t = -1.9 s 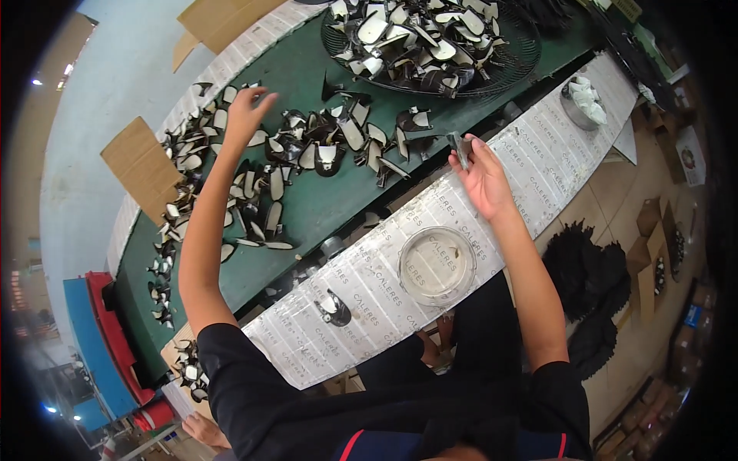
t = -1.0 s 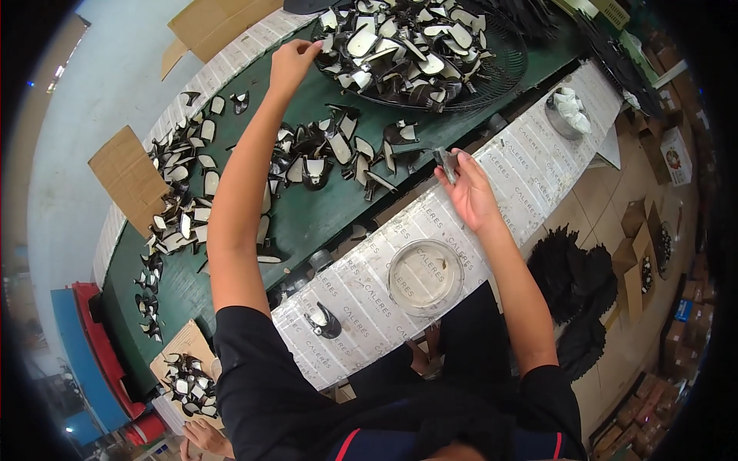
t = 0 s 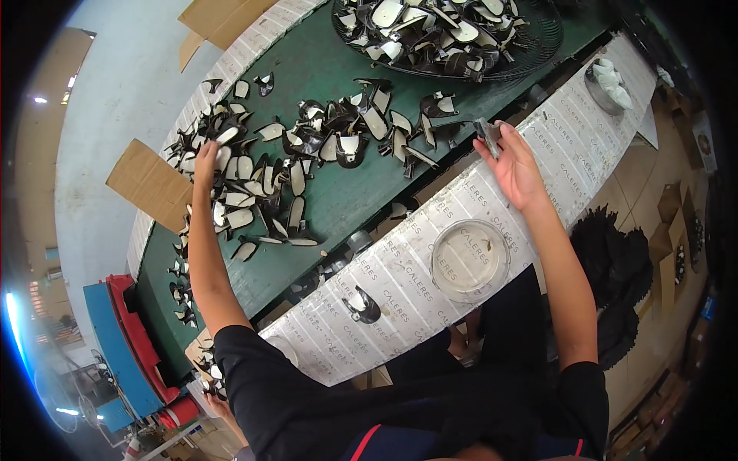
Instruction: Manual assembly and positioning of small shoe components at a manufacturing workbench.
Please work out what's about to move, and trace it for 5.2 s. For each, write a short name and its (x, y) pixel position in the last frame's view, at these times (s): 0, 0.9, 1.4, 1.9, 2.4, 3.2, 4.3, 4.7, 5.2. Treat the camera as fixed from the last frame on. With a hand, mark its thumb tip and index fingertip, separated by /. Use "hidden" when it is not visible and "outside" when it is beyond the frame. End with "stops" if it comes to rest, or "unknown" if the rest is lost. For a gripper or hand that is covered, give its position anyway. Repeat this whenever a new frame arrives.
small gray tool with white tip: (488, 136) (484, 131) (477, 124) (536, 275) (494, 409) (480, 402) (509, 378) (513, 395) (487, 400)
black and white shoe heel: hidden (276, 139) (246, 197) (433, 351) (460, 373) (456, 370) (465, 371) stops
left hand: (215, 143)/(219, 146) (275, 132)/(281, 132) (237, 218)/(243, 206) (418, 364)/(421, 346) (453, 385)/(453, 364) (448, 383)/(451, 359) (454, 383)/(457, 360) (449, 387)/(458, 368) (456, 386)/(458, 362)
right hand: (505, 129)/(497, 126) (499, 125)/(492, 121) (490, 118)/(485, 113) (554, 278)/(553, 267) (500, 410)/(494, 418) (489, 404)/(487, 403) (515, 378)/(516, 377) (520, 395)/(523, 388) (490, 405)/(490, 400)

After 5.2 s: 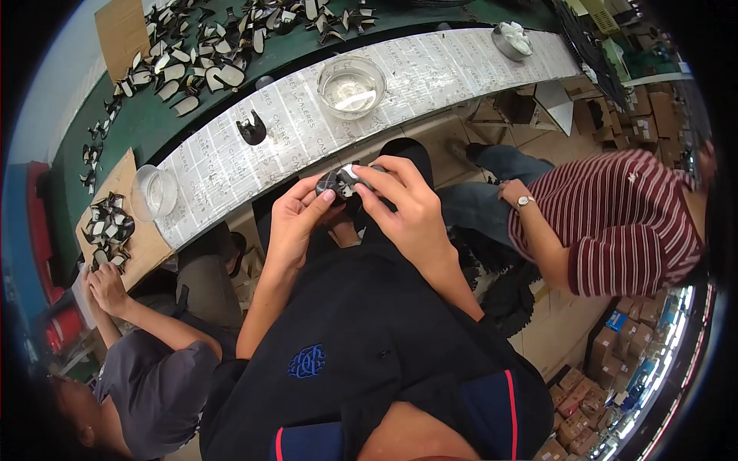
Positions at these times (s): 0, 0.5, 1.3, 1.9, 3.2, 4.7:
small gray tool with white tip: (360, 175) (384, 172) (371, 172) (370, 175) (423, 169) (392, 173)
left hand: (329, 192)/(333, 175) (318, 187)/(329, 176) (314, 181)/(327, 177) (313, 182)/(327, 178) unknown
right hand: (365, 192)/(363, 169) (390, 178)/(391, 158) (379, 184)/(380, 165) (378, 188)/(378, 169) (430, 177)/(434, 161) (404, 174)/(403, 161)

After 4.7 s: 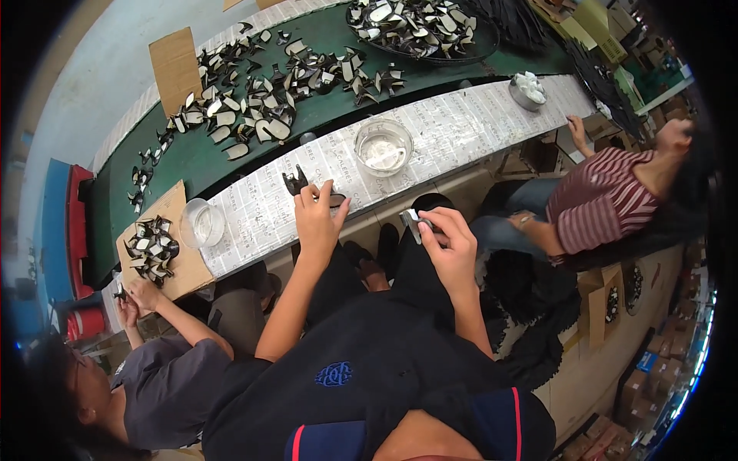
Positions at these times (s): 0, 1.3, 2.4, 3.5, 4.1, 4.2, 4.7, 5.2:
small gray tool with white tip: (415, 224) (385, 222) (391, 225) (407, 222) (386, 222) (390, 220) (405, 220) (382, 229)
black and white shoe heel: (331, 199) (353, 221) (364, 227) (369, 230) (366, 229) (367, 229) (369, 229) (361, 226)
left hand: (341, 201)/(331, 185) (346, 229)/(351, 216) (355, 234)/(360, 219) (350, 233)/(365, 221) (359, 233)/(366, 222) (359, 233)/(366, 221) (350, 230)/(365, 218) (349, 230)/(362, 218)
right hand: (425, 225)/(425, 213) (387, 241)/(387, 225) (402, 233)/(401, 219) (416, 225)/(418, 212) (392, 235)/(393, 220) (394, 232)/(396, 217) (416, 223)/(418, 208) (392, 241)/(391, 222)

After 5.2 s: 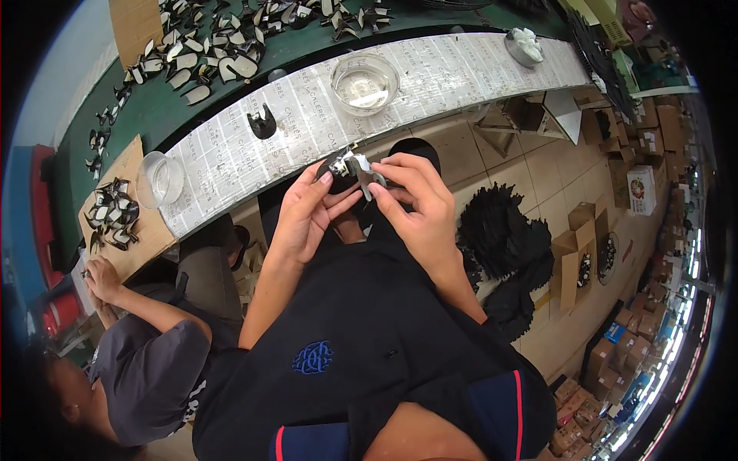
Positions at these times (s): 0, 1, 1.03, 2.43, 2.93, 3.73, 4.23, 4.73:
small gray tool with white tip: (366, 174) (372, 165) (374, 162) (369, 180) (380, 176) (384, 178) (416, 160) (352, 184)
black and white shoe heel: hidden hidden hidden hidden hidden (228, 60) (221, 91) (318, 177)
right hand: (378, 189)/(378, 166) (378, 185)/(382, 165) (382, 183)/(386, 162) (388, 187)/(385, 167) (396, 181)/(391, 167) (403, 180)/(400, 167) (430, 165)/(429, 152) (360, 207)/(356, 192)

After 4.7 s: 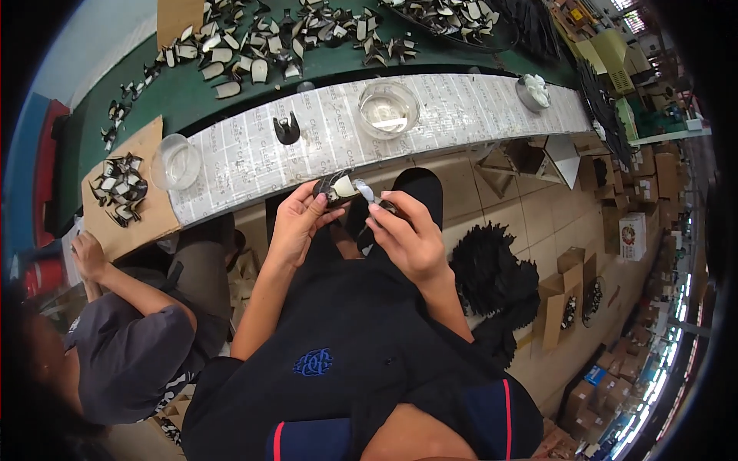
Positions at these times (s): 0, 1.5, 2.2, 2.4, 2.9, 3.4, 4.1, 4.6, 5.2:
small gray tool with white tip: (374, 197) (384, 198) (386, 188) (398, 184) (392, 197) (373, 201) (372, 200) (384, 195) (381, 197)
black and white shoe heel: (337, 189) (352, 196) (354, 200) (354, 200) (354, 197) stops
left hand: (323, 192)/(332, 183) (343, 203)/(348, 191) (347, 206)/(350, 194) (344, 205)/(349, 194) (336, 198)/(348, 198) stops
right hand: (376, 220)/(377, 204) (395, 212)/(396, 195) (388, 206)/(390, 189) (400, 199)/(405, 183) (400, 208)/(405, 190) (375, 219)/(382, 198) (377, 217)/(381, 198) (387, 211)/(392, 193) (384, 216)/(389, 198)

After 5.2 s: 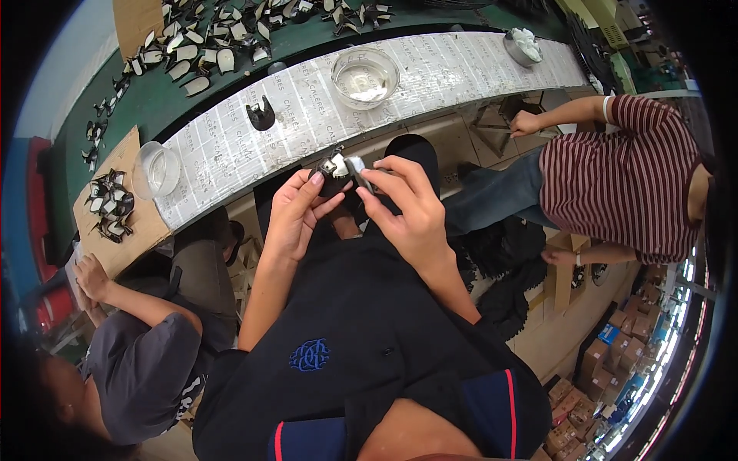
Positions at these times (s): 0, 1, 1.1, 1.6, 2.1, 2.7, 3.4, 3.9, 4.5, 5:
small gray tool with white tip: (361, 173) (352, 172) (352, 173) (384, 162) (432, 154) (420, 175) (340, 169) (294, 94) (397, 89) (432, 220)
black and white shoe heel: (332, 172) (335, 175) (336, 175) (342, 174) (327, 187) (270, 223) (327, 160) (315, 137) (303, 115) outside
left hand: (315, 175)/(327, 174) (324, 176)/(330, 179) (324, 176)/(330, 178) (322, 174)/(332, 176) (295, 200)/(326, 177) (272, 234)/(293, 202) (316, 170)/(324, 154) (302, 169)/(307, 158) (288, 120)/(291, 115) outside
right hand: (367, 193)/(370, 173) (361, 193)/(363, 172) (360, 193)/(362, 173) (389, 178)/(394, 161) (444, 161)/(450, 145) (435, 179)/(440, 163) (351, 190)/(348, 170) (328, 191)/(321, 135) (368, 196)/(351, 147) (433, 225)/(434, 217)

